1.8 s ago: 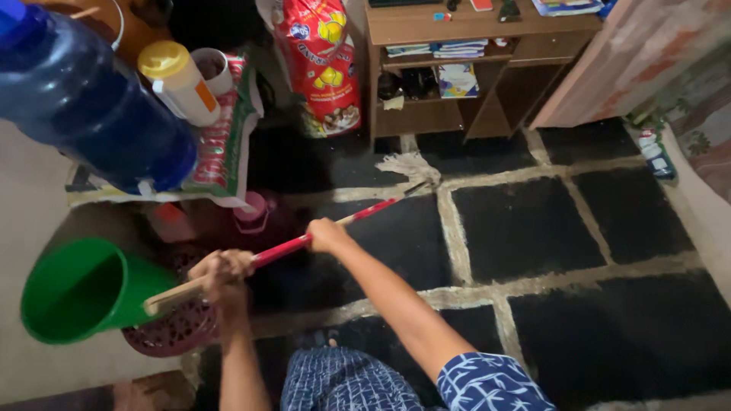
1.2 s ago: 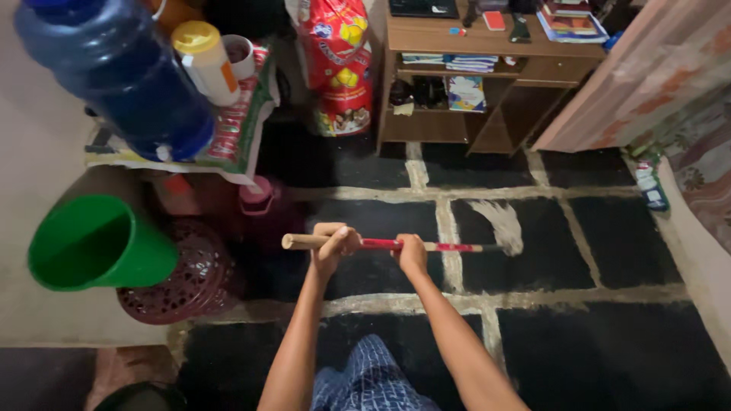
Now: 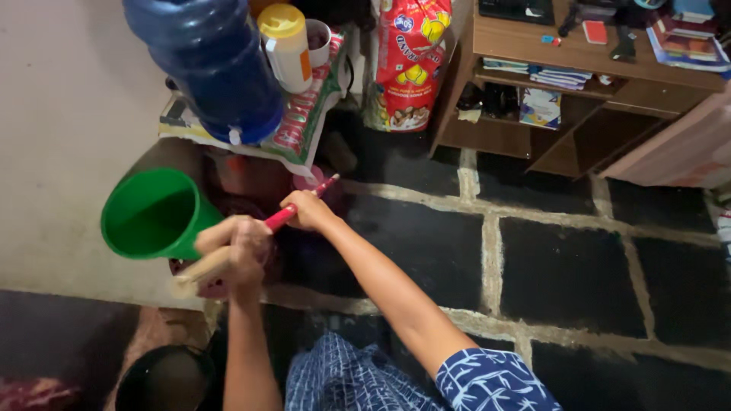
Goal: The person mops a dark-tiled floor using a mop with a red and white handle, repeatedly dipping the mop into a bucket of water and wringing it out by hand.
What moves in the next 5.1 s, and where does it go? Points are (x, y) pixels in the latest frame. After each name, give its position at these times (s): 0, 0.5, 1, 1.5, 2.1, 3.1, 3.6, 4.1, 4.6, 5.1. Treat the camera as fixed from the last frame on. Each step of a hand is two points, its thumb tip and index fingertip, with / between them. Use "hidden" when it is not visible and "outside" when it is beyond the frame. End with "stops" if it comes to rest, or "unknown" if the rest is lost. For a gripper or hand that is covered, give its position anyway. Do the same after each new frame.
string mop with red and wooden handle: (308, 199) (364, 249) (443, 305) (355, 328) (237, 354) outside outside outside outside outside
left hand: (245, 216)/(258, 237) (224, 296)/(236, 309) (341, 280)/(331, 294) (226, 373)/(222, 384) outside outside outside outside outside outside
right hand: (287, 218)/(292, 215) (317, 263)/(320, 260) (403, 288)/(407, 289) (323, 301)/(329, 308) (193, 386)/(200, 375) (469, 389)/(474, 391) outside outside (322, 408)/(329, 402) (331, 396)/(337, 404)

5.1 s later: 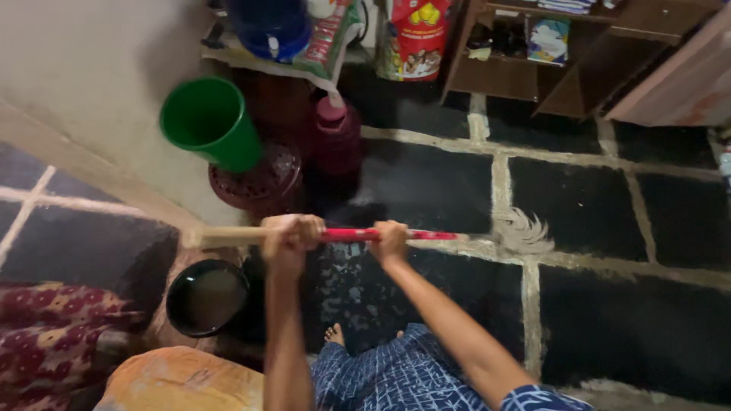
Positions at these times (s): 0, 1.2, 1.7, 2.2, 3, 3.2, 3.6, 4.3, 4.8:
string mop with red and wooden handle: (404, 234) (366, 240) (429, 222) (280, 191) (396, 247) (393, 222) (325, 165) (340, 238) (265, 152)
left hand: (283, 226)/(289, 248) (173, 222)/(200, 246) (349, 176)/(341, 195) (134, 108)/(149, 127) (349, 135)/(332, 155) (325, 116)/(316, 136) (208, 78)/(210, 93) (280, 125)/(269, 144) (117, 45)/(136, 60)
right hand: (371, 229)/(376, 236) (317, 247)/(327, 247) (425, 232)/(431, 222) (293, 204)/(296, 201) (408, 255)/(406, 266) (405, 236)/(406, 237) (339, 173)/(341, 179) (359, 260)/(362, 262) (290, 164)/(291, 171)

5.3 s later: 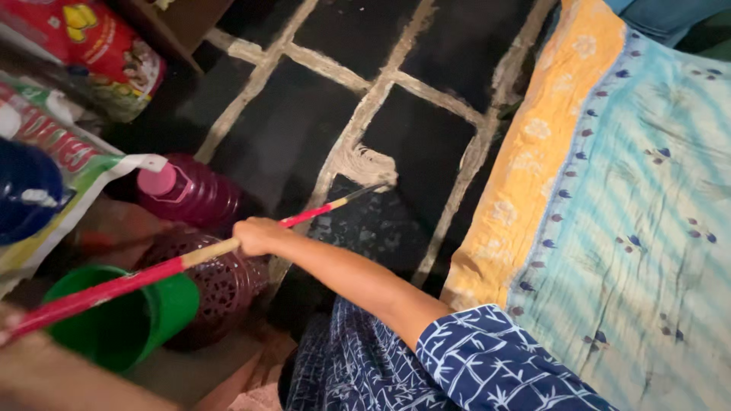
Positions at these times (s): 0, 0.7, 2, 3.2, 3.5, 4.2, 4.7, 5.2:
string mop with red and wooden handle: (210, 251) (414, 134) outside (440, 161) (443, 106) outside (450, 1) (440, 152)
left hand: outside/(15, 333) (332, 106)/(336, 123) outside outside/(475, 23) outside outside outside (470, 30)/(460, 34)
right hand: (244, 252)/(242, 248) (422, 154)/(425, 146) (420, 9)/(426, 10) (448, 151)/(445, 157) (459, 109)/(444, 116) outside outside (436, 143)/(452, 158)

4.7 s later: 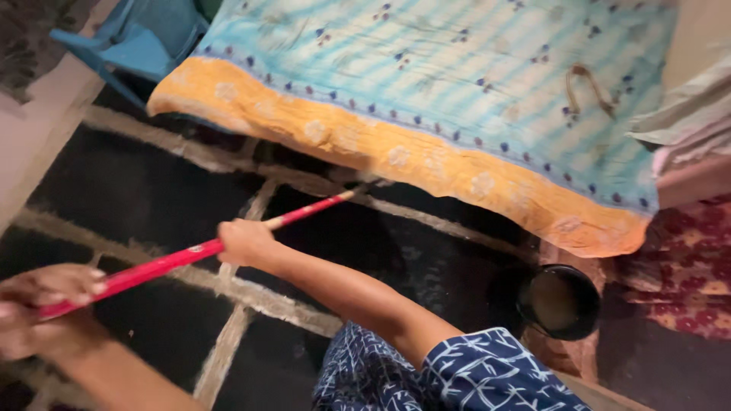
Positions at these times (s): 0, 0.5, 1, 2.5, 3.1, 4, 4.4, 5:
string mop with red and wooden handle: (270, 224) (425, 215) (345, 195) (335, 229) (408, 250) (267, 209) (283, 211) (374, 245)
left hand: (26, 307)/(52, 302) (330, 198)/(330, 208) (162, 220)/(199, 238) (168, 296)/(174, 294) (288, 320)/(323, 281) (207, 300)/(207, 283) (274, 310)/(272, 302) (367, 360)/(369, 341)
right hand: (222, 253)/(231, 244) (382, 220)/(396, 203) (295, 214)/(317, 194) (304, 246)/(309, 240) (359, 254)/(356, 258) (229, 270)/(232, 269) (270, 284)/(275, 281) (353, 314)/(361, 310)

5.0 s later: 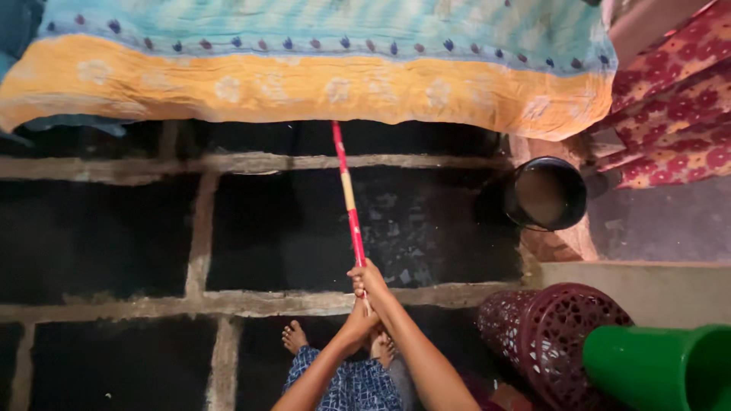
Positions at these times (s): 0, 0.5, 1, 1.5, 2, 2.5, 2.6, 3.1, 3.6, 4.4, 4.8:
string mop with red and wooden handle: (348, 191) (418, 216) (348, 202) (245, 218) (275, 212) (302, 203) (293, 211) (254, 144) (239, 140) (323, 133) (349, 129)
left hand: (381, 314)/(377, 294) (376, 330)/(383, 318) (307, 304)/(309, 298) (281, 335)/(274, 323) (331, 310)/(329, 304) (334, 323)/(332, 315) (329, 335)/(319, 321) (286, 234)/(282, 230) (251, 181)/(247, 180) (345, 186)/(337, 180) (355, 191)/(352, 183)
right hand: (350, 273)/(358, 265) (376, 281)/(385, 282) (310, 271)/(317, 267) (259, 303)/(262, 293) (301, 293)/(306, 283) (308, 292)/(313, 277) (301, 304)/(306, 286) (268, 216)/(273, 207) (243, 172)/(250, 163) (320, 163)/(324, 158) (339, 158)/(345, 156)

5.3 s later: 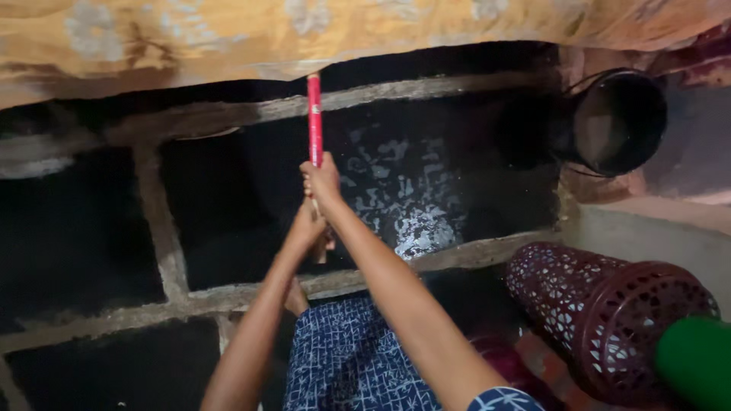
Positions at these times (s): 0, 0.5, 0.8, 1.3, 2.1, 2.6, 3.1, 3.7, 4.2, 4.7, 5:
string mop with red and wooden handle: (314, 100) (229, 109) (199, 132) (334, 155) (473, 132) (407, 95) (336, 89) (425, 77) (477, 75) (450, 85) (437, 122)
left hand: (327, 214)/(323, 198) (260, 265)/(248, 244) (271, 276)/(261, 265) (419, 285)/(411, 274) (442, 276)/(440, 263) (385, 236)/(379, 222) (386, 216)/(378, 210) (470, 169)/(449, 151) (476, 145)/(460, 126) (410, 220)/(397, 190) (377, 269)/(372, 243)
right hand: (302, 165)/(312, 162) (236, 223)/(242, 208) (235, 240)/(239, 226) (346, 203)/(358, 206) (452, 202)/(456, 203) (367, 194)/(377, 182) (353, 186)/(357, 169) (430, 136)/(434, 131) (463, 93)/(467, 92) (410, 168)/(413, 169) (382, 214)/(394, 205)

